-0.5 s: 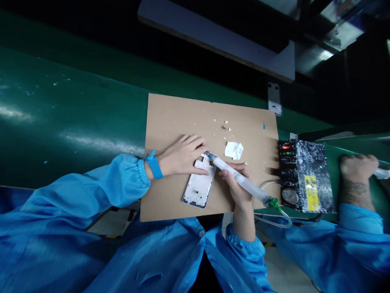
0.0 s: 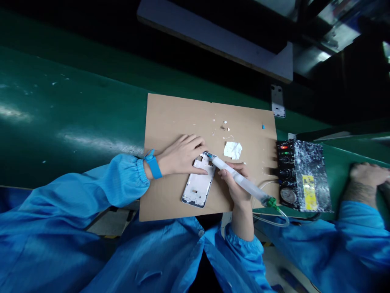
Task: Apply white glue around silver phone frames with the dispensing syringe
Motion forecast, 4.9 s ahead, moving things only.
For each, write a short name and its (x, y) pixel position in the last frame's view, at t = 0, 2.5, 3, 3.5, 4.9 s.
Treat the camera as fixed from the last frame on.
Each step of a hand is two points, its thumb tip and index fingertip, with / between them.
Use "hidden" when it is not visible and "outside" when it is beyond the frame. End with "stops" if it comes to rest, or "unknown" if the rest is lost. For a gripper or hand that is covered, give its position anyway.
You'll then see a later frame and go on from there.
white glue dispensing syringe: (241, 180) (234, 176) (242, 176) (238, 177) (232, 182)
silver phone frame: (199, 180) hidden hidden (214, 67) (214, 67)
silver phone frame: hidden hidden hidden (184, 161) (197, 182)
right hand: (221, 169)/(224, 167) (228, 162)/(232, 165) (234, 163)/(240, 167) (232, 164)/(236, 160) (214, 174)/(218, 166)

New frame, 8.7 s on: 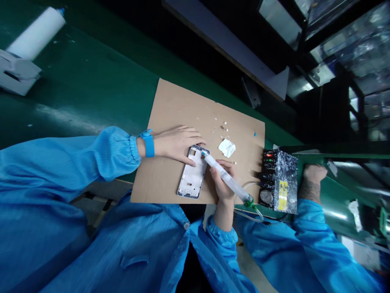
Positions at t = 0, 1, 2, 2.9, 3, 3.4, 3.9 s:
right hand: (212, 167)/(216, 163) (211, 167)/(215, 163) (210, 167)/(213, 159) (210, 165)/(213, 160) (210, 164)/(213, 161) (209, 164)/(213, 158) (210, 162)/(215, 155)

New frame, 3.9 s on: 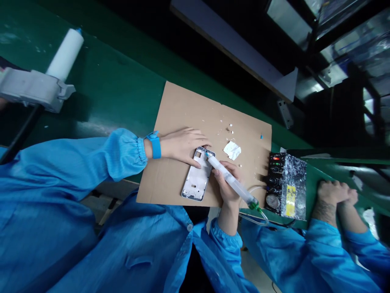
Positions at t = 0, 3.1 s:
white glue dispensing syringe: (232, 180) (243, 184)
silver phone frame: (197, 175) (199, 63)
left hand: (201, 168)/(210, 150) (158, 71)/(153, 57)
right hand: (216, 165)/(220, 157) (236, 165)/(238, 163)

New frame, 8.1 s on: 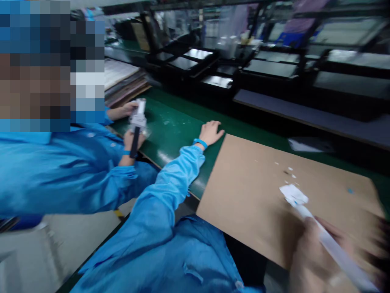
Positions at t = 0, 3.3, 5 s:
left hand: (221, 131)/(219, 125) (235, 136)/(228, 132) (221, 130)/(220, 125)

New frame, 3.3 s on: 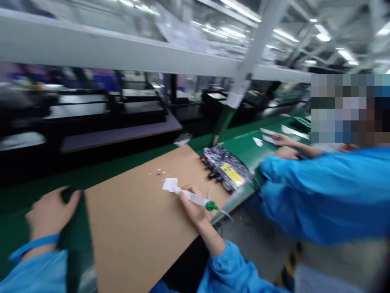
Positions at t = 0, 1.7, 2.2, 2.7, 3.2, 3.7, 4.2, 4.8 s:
silver phone frame: hidden hidden hidden hidden outside (109, 201) (128, 207) (145, 209)
left hand: (95, 184)/(86, 186) (77, 190)/(71, 185) (76, 190)/(70, 185) (49, 195)/(33, 193) (6, 196)/outside (110, 217)/(95, 198) (122, 210)/(105, 198) (147, 205)/(141, 186)

